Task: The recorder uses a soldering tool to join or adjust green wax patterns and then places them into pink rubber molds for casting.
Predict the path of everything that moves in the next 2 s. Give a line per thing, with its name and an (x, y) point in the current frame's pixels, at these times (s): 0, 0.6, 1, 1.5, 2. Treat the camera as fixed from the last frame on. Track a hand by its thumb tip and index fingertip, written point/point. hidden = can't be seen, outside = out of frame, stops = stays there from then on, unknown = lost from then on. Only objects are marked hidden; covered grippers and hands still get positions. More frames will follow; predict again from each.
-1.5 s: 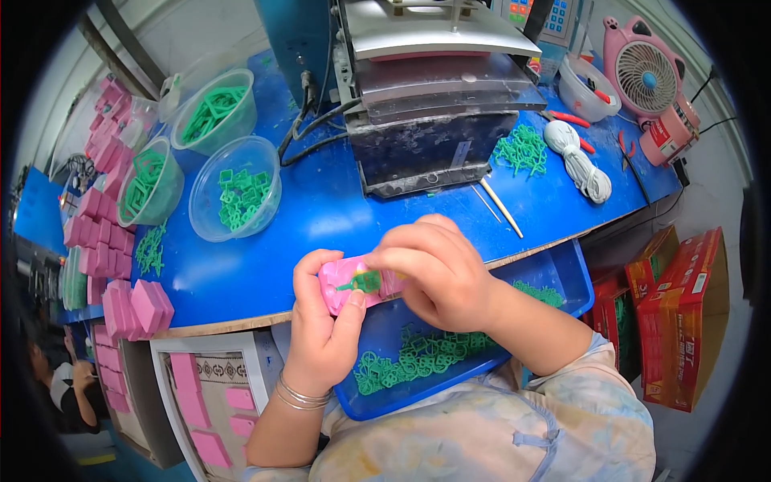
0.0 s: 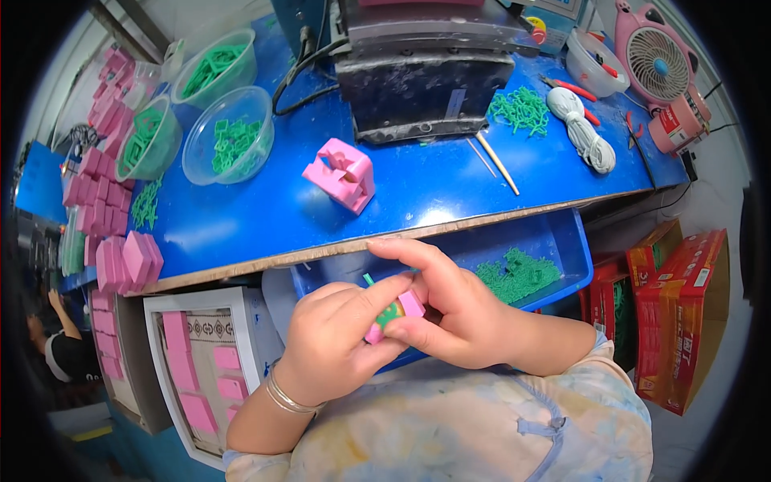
green wax pattern with pink core: (388, 316) (387, 365) (278, 353) (354, 324) (382, 343)
small pink mold insert: (411, 304) (498, 259) (544, 232) (418, 158) (418, 158)
left hand: (405, 328)/(403, 278) (406, 370)/(397, 334) (303, 352)/(292, 330) (342, 337)/(374, 331) (366, 348)/(381, 345)
right hand: (392, 320)/(378, 243) (393, 340)/(377, 314) (546, 211)/(521, 200) (392, 331)/(374, 246) (380, 363)/(356, 334)

